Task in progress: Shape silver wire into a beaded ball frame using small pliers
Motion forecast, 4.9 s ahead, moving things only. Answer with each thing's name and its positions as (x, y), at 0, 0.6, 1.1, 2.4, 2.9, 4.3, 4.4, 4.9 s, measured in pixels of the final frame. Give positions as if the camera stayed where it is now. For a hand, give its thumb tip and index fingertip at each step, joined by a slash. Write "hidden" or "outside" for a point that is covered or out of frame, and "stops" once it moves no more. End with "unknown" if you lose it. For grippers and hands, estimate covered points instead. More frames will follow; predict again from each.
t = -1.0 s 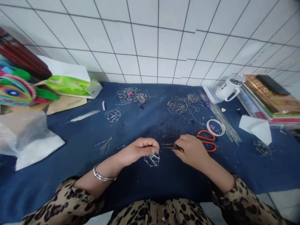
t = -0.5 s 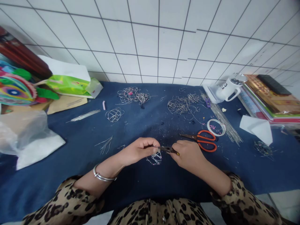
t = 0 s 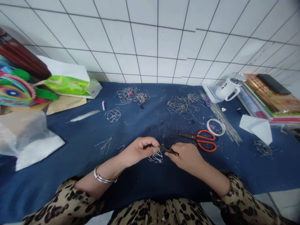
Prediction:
right hand: (168, 154)/(175, 156) (169, 154)/(176, 155) (172, 153)/(176, 154) (172, 149)/(175, 151) (171, 150)/(175, 151) (175, 149)/(178, 150) (176, 149)/(178, 150) (179, 148)/(178, 149)

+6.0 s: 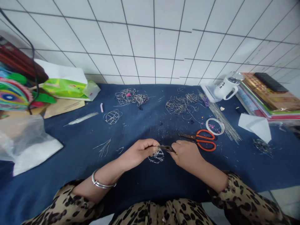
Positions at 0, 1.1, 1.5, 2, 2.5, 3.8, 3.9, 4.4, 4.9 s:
beaded silver wire ball frame: (157, 155) (156, 157) (154, 158) (154, 160) (154, 161) (158, 154) (158, 154) (156, 158) (158, 155)
left hand: (159, 147)/(159, 152) (158, 150)/(158, 153) (158, 152)/(158, 154) (158, 153)/(158, 156) (158, 154)/(158, 156) (157, 150)/(159, 152) stops
right hand: (171, 150)/(175, 152) (168, 155)/(175, 155) (168, 155)/(174, 154) (170, 152)/(175, 152) (172, 151)/(176, 151) (167, 155)/(177, 158) stops

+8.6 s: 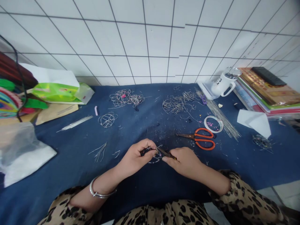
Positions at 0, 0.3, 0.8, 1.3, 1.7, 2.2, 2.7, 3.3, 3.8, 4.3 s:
right hand: (165, 158)/(175, 162) (164, 158)/(175, 162) (165, 158)/(176, 162) (166, 157)/(173, 157) (166, 158)/(176, 162) (165, 159)/(171, 167) (164, 158)/(169, 165) (163, 158)/(173, 164) (166, 157)/(174, 158) (168, 155)/(174, 153)

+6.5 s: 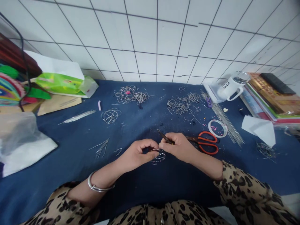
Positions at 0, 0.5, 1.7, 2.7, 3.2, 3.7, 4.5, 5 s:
beaded silver wire ball frame: (158, 157) (156, 152) (156, 147) (154, 143) (152, 146) (152, 145) (151, 137) (148, 135)
small yellow-handled pliers: (168, 140) (160, 136) (164, 134) (165, 131) (165, 131) (165, 130) (167, 122) (169, 146)
left hand: (158, 152)/(158, 152) (156, 148)/(154, 145) (155, 143)/(153, 146) (154, 143)/(155, 142) (154, 142)/(154, 143) (154, 141)/(153, 144) (150, 135)/(150, 138) (147, 135)/(147, 138)
right hand: (162, 145)/(164, 148) (157, 140)/(162, 143) (157, 136)/(160, 141) (157, 134)/(159, 138) (157, 134)/(159, 138) (157, 134)/(158, 138) (163, 125)/(160, 132) (170, 160)/(160, 152)

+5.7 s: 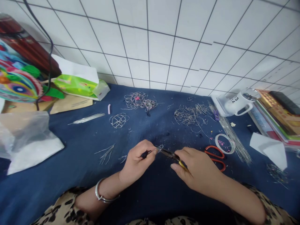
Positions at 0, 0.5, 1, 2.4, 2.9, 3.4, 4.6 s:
beaded silver wire ball frame: (158, 150) (159, 149) (158, 149) (156, 156) (156, 156) (156, 156) (154, 160)
small yellow-handled pliers: (176, 158) (175, 157) (174, 156) (170, 152) stops
right hand: (175, 165)/(176, 161) (174, 164)/(176, 158) (173, 163)/(176, 157) (174, 157)/(173, 147) (174, 158)/(173, 147) (175, 157)/(173, 148) (179, 151)/(173, 144)

